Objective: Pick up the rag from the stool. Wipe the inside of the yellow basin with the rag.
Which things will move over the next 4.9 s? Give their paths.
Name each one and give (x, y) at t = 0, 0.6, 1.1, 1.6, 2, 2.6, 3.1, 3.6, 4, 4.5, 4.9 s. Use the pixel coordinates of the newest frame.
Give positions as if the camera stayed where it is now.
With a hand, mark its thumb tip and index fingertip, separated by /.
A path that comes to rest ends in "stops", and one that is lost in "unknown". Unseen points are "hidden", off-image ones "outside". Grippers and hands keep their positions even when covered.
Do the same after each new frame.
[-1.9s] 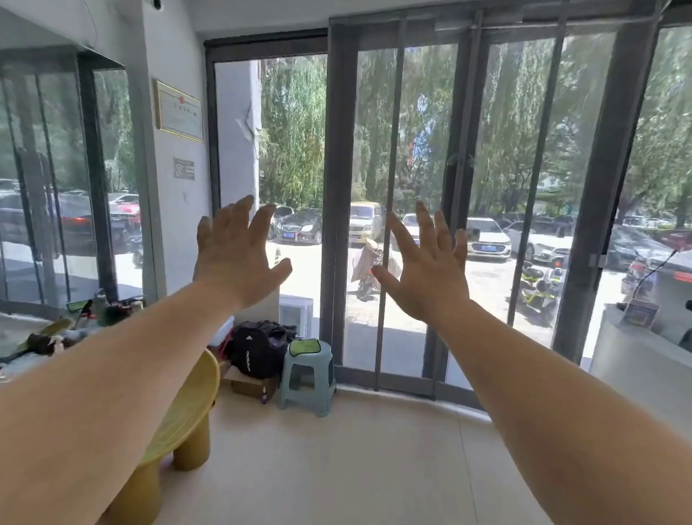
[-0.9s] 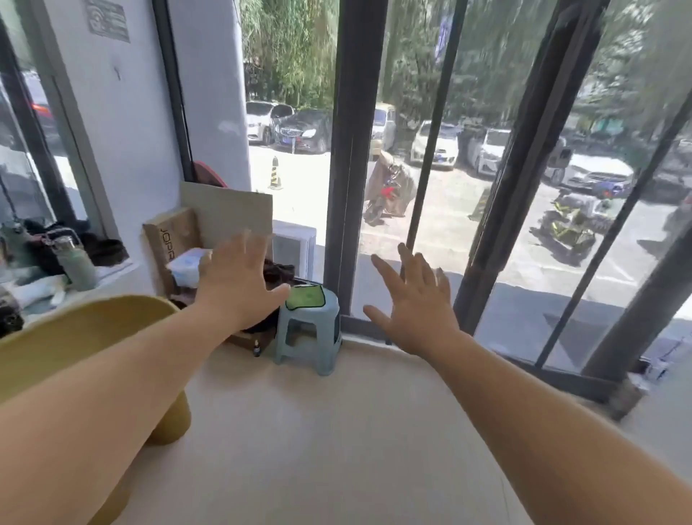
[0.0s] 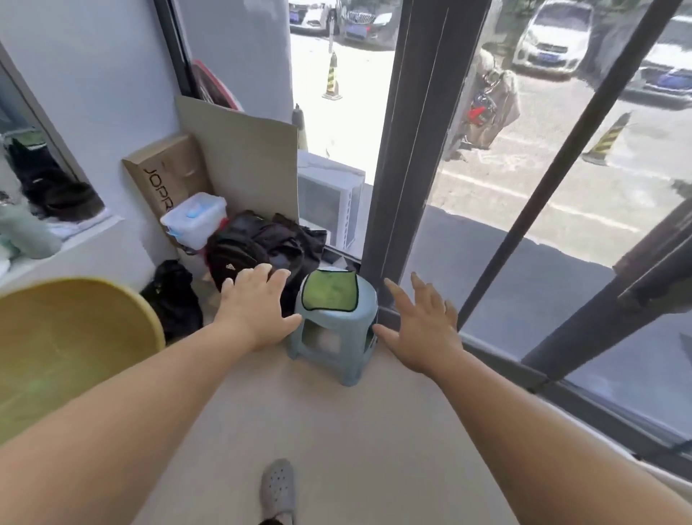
green rag with black trim: (330, 291) (330, 291) (330, 291) (330, 293) (330, 296) (324, 230) (251, 265) (96, 415) outside outside (29, 442)
left hand: (302, 313)/(285, 270) (311, 240)/(302, 222) (315, 268)/(312, 263) (315, 283)/(316, 271) (318, 273)/(317, 268) (317, 222)/(318, 218) (247, 265)/(248, 260) (62, 423)/(62, 421) outside outside outside
right hand: (376, 321)/(390, 275) (357, 254)/(368, 237) (352, 266)/(356, 262) (343, 277)/(345, 270) (353, 280)/(352, 281) (319, 223)/(321, 220) (261, 253)/(269, 250) (95, 390)/(98, 385) outside outside outside/(7, 468)

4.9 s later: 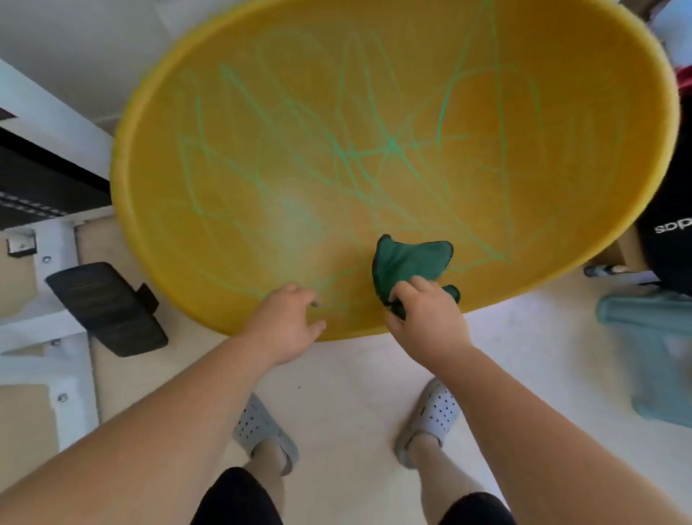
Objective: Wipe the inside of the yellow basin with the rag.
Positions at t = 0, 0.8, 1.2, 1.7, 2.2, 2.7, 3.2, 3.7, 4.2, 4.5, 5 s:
green rag with black trim: (411, 275) (387, 291) (402, 246) (404, 246) (369, 294) (348, 266) (393, 214) (383, 297) (340, 295) (427, 250) (326, 294)
left hand: (326, 322)/(318, 305) (313, 322)/(295, 320) (302, 308)/(287, 305) (297, 298)/(289, 296) (296, 295)/(290, 291) (295, 298)/(289, 291) (295, 297)/(290, 293) (296, 296)/(291, 288) (296, 297)/(293, 282) (293, 300)/(289, 290) (267, 294)/(261, 273)
right hand: (386, 311)/(396, 308) (350, 292)/(354, 260) (358, 240)/(371, 214) (370, 248)/(379, 218) (362, 314)/(353, 281) (323, 294)/(319, 258) (361, 218)/(379, 188) (375, 313)/(376, 273) (333, 317)/(321, 288) (400, 265)/(414, 228) (321, 323)/(307, 292)

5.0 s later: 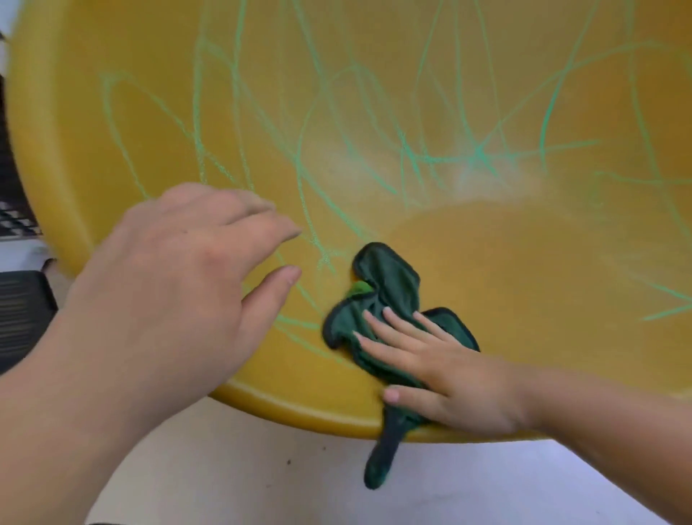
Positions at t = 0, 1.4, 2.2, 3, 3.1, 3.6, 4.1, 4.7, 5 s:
green rag with black trim: (395, 330) (367, 304) (394, 308) (427, 226) (399, 234) (430, 218) (407, 253) (384, 254) (338, 259)
left hand: (288, 266)/(282, 232) (249, 243)/(240, 222) (248, 252)/(240, 229) (254, 254)/(238, 235) (252, 247)/(230, 229) (243, 248)/(236, 231) (245, 243)/(237, 229) (250, 254)/(238, 229) (213, 256)/(197, 215)
right hand: (381, 392)/(354, 326) (336, 384)/(317, 299) (341, 309)/(356, 244) (374, 226)/(408, 179) (342, 241)/(369, 191) (378, 221)/(407, 177) (370, 274)/(375, 214) (345, 275)/(349, 219) (285, 274)/(295, 218)

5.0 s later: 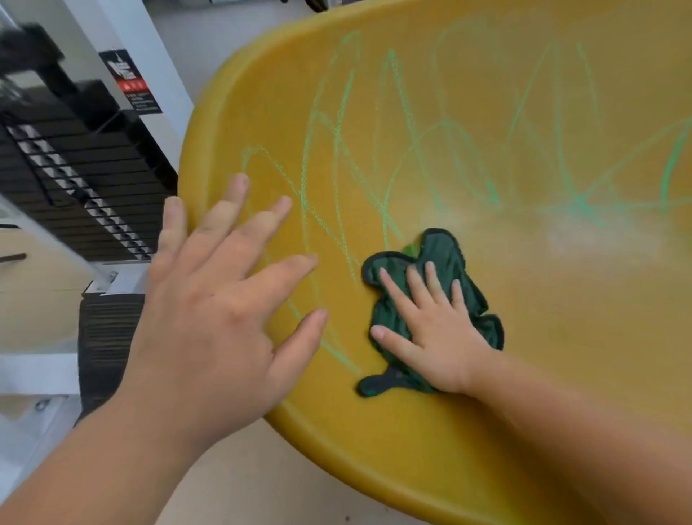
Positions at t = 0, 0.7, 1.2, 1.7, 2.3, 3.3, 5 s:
green rag with black trim: (427, 314) (365, 291) (367, 261) (399, 237) (356, 202) (297, 178) (268, 195)
left hand: (323, 313)/(308, 271) (328, 357)/(235, 186) (339, 377)/(229, 185) (335, 357)/(235, 184) (307, 348)/(226, 178) (306, 335)/(210, 179) unknown
right hand: (373, 325)/(383, 268) (318, 298)/(328, 242) (318, 253)/(338, 207) (337, 224)/(389, 174) (315, 157)/(355, 129) (256, 144)/(287, 96) (223, 169)/(253, 111)

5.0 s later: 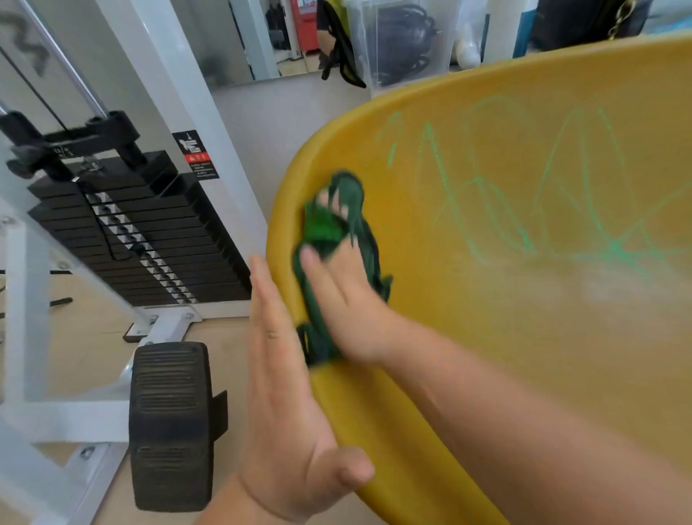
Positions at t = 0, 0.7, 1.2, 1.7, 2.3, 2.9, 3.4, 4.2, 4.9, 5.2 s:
green rag with black trim: (339, 265) (401, 354) (444, 417) (552, 409) outside outside (615, 523) outside (656, 483) outside

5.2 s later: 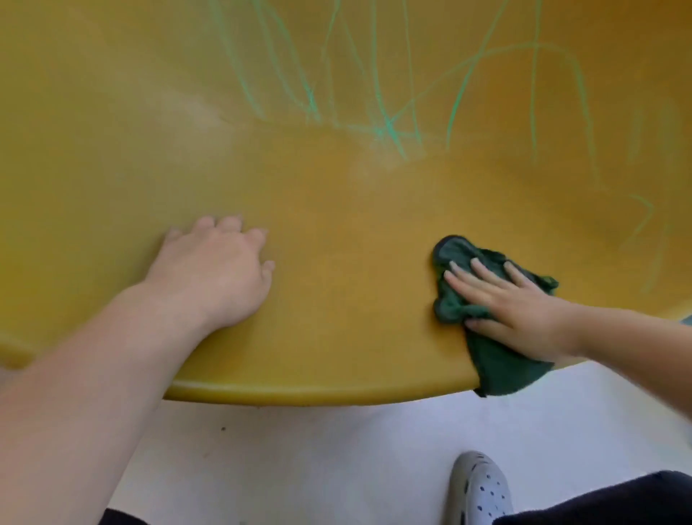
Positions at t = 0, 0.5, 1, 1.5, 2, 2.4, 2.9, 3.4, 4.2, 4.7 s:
green rag with black trim: (492, 312) (317, 295) (527, 232) (576, 309) (543, 222) outside (630, 164) (503, 211) (645, 98) (515, 165)
left hand: (273, 255)/(261, 228) (204, 240)/(206, 222) (310, 265)/(308, 238) (450, 271)/(439, 223) (472, 255)/(437, 236) (462, 252)/(426, 237) (420, 237)/(400, 216) (430, 236)/(401, 212) (428, 222)/(401, 213) (398, 206)/(369, 187)
right hand: (462, 315)/(444, 268) (282, 322)/(263, 272) (476, 243)/(483, 204) (513, 313)/(524, 260) (493, 230)/(520, 184) (638, 148)/outside (575, 179)/(595, 124) (467, 212)/(480, 173) (581, 121)/(636, 54) (488, 167)/(494, 126)

